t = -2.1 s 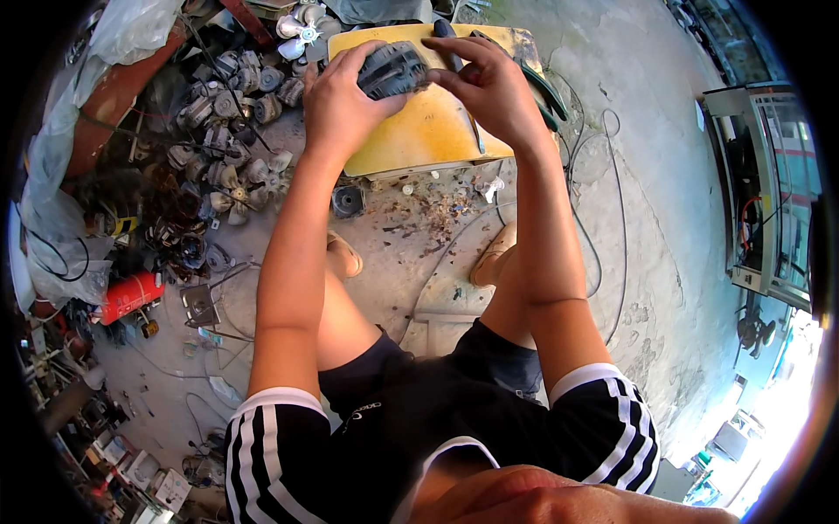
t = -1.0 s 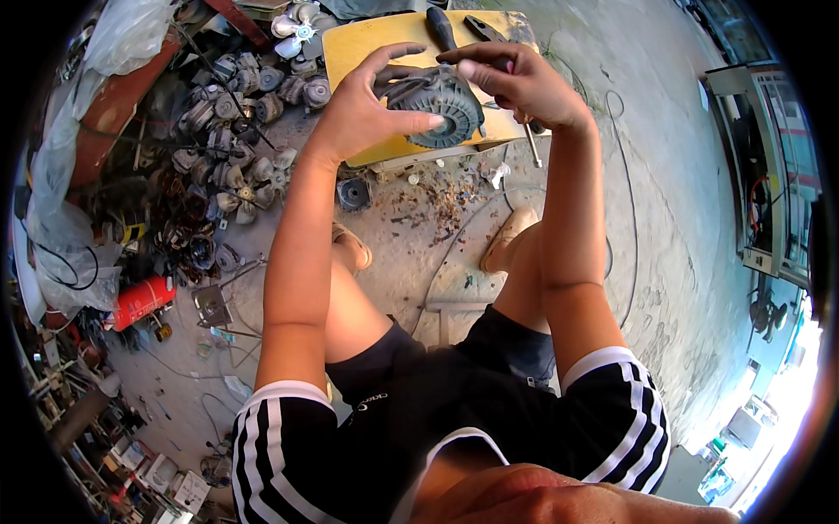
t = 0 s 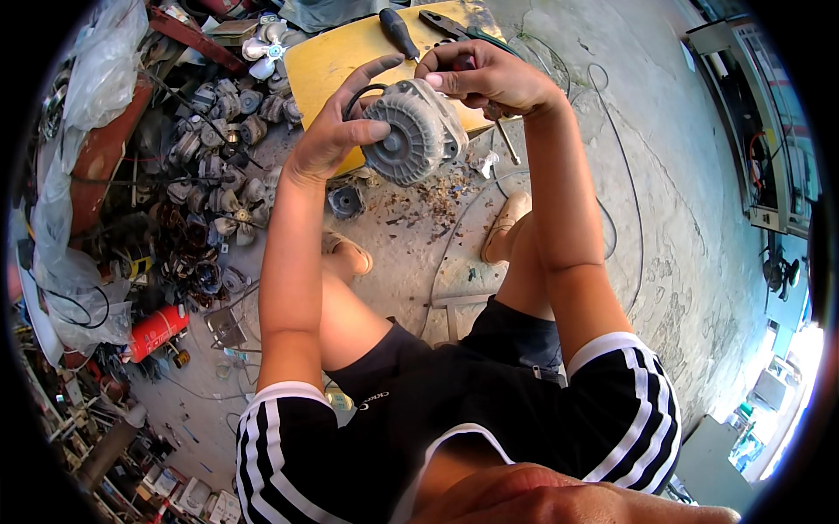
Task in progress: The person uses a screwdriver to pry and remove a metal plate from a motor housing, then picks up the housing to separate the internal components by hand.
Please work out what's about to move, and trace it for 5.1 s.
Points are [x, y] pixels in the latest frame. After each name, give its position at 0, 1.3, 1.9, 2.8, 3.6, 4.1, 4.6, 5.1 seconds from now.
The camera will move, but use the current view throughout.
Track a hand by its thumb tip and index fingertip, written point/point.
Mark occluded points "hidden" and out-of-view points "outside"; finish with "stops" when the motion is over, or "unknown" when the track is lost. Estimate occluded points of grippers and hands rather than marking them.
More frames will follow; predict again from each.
gray finned motor housing: [409, 132] [408, 131] [408, 133] [395, 124] [273, 53] [264, 63] [332, 78] [394, 125]
red-handled screwdriver: [493, 110] [481, 107] [480, 105] [513, 87] [446, 52] [388, 63] [395, 81] [395, 81]
left hand: [384, 132]/[397, 60] [389, 142]/[388, 60] [381, 144]/[389, 61] [367, 129]/[369, 49] [245, 68]/[263, 59] [238, 74]/[264, 71] [316, 77]/[319, 69] [441, 138]/[353, 126]
right hand: [425, 84]/[418, 85] [419, 80]/[410, 81] [422, 79]/[419, 80] [455, 66]/[448, 57] outside/[467, 16] [391, 114]/[383, 99] [385, 121]/[404, 53] [398, 151]/[419, 97]

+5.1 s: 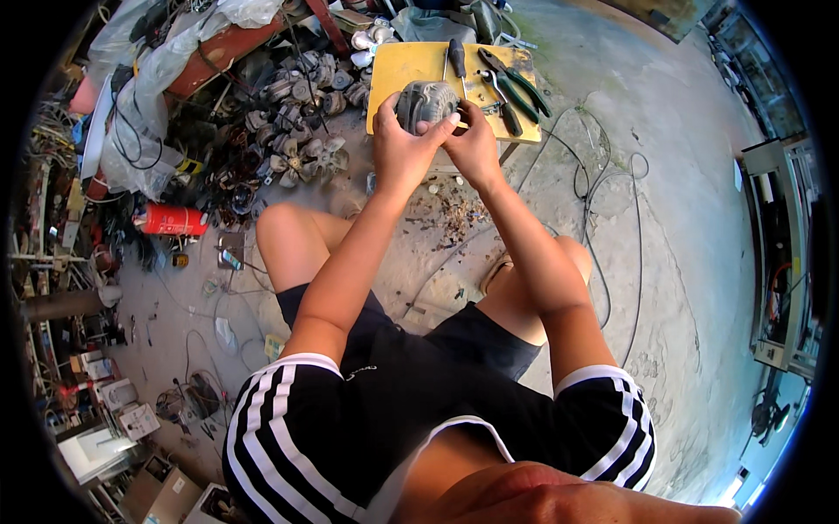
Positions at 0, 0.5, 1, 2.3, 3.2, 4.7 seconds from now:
gray finned motor housing: [427, 107] [437, 128] [467, 164] [471, 184] stops
metal end plate with rotor: hidden [413, 133] [445, 165] [448, 190] [442, 190] [437, 189]
left hand: [451, 118]/[401, 98] [425, 151]/[391, 118] [468, 188]/[448, 144] [468, 213]/[447, 166] [462, 213]/[441, 164] [452, 212]/[433, 168]
right hand: [423, 125]/[456, 102] [440, 147]/[445, 123] [474, 190]/[470, 146] [467, 225]/[462, 164] [464, 224]/[458, 162] [461, 219]/[454, 168]

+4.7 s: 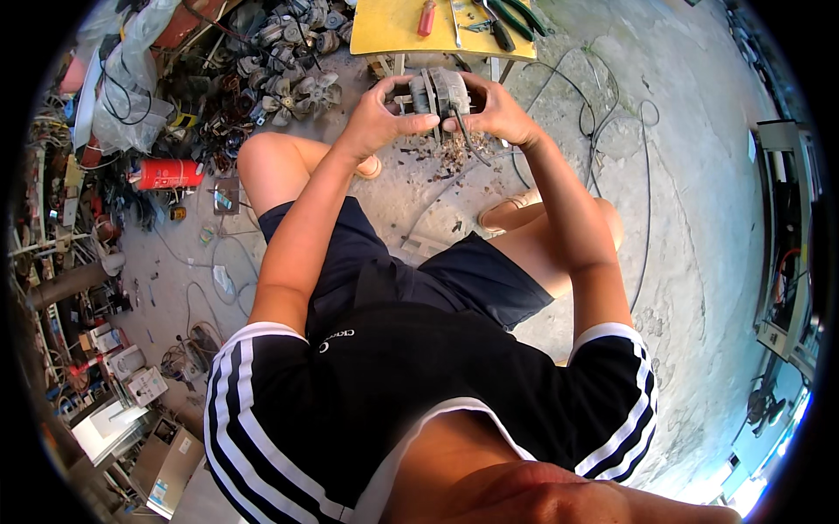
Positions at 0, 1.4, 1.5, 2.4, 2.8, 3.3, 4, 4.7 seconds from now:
gray finned motor housing: [450, 94] [477, 78] [476, 76] [502, 70] [500, 65] [509, 62] [497, 67] [466, 82]
metal end plate with rotor: [417, 96] [391, 90] [392, 92] [407, 81] [394, 15] [391, 6] stops
stator with copper windings: hidden [461, 81] [460, 80] [487, 68] [493, 60] [507, 59] [494, 66] [457, 91]
left hand: [435, 120]/[417, 82] [365, 86]/[389, 75] [366, 86]/[390, 75] [431, 88]/[408, 70] outside outside [430, 51]/[426, 52] [461, 81]/[462, 76]
right hand: [445, 128]/[439, 81] [467, 97]/[473, 79] [468, 94]/[470, 77] [510, 56]/[489, 56] [522, 48]/[491, 47] [546, 45]/[485, 42] [529, 47]/[481, 49] [465, 93]/[464, 65]

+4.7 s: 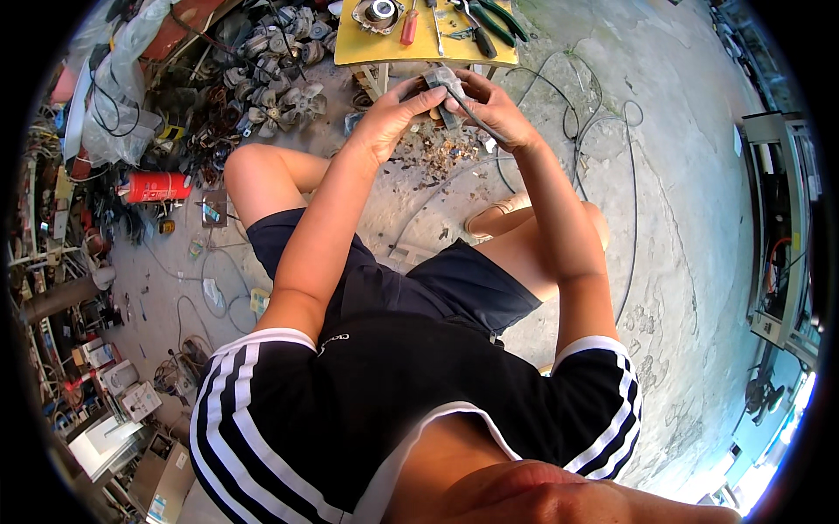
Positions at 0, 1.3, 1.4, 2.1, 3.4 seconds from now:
gray finned motor housing: [448, 89] [457, 89] [456, 89] [461, 95] [487, 94]
stator with copper windings: [439, 98] [438, 111] [433, 111] [413, 106] [415, 134]
left hand: [443, 89]/[444, 84] [441, 103]/[443, 104] [443, 107]/[446, 104] [436, 129]/[394, 88] [431, 134]/[420, 119]
right hand: [447, 101]/[446, 73] [450, 105]/[459, 71] [452, 102]/[457, 73] [453, 113]/[468, 74] [477, 112]/[501, 80]

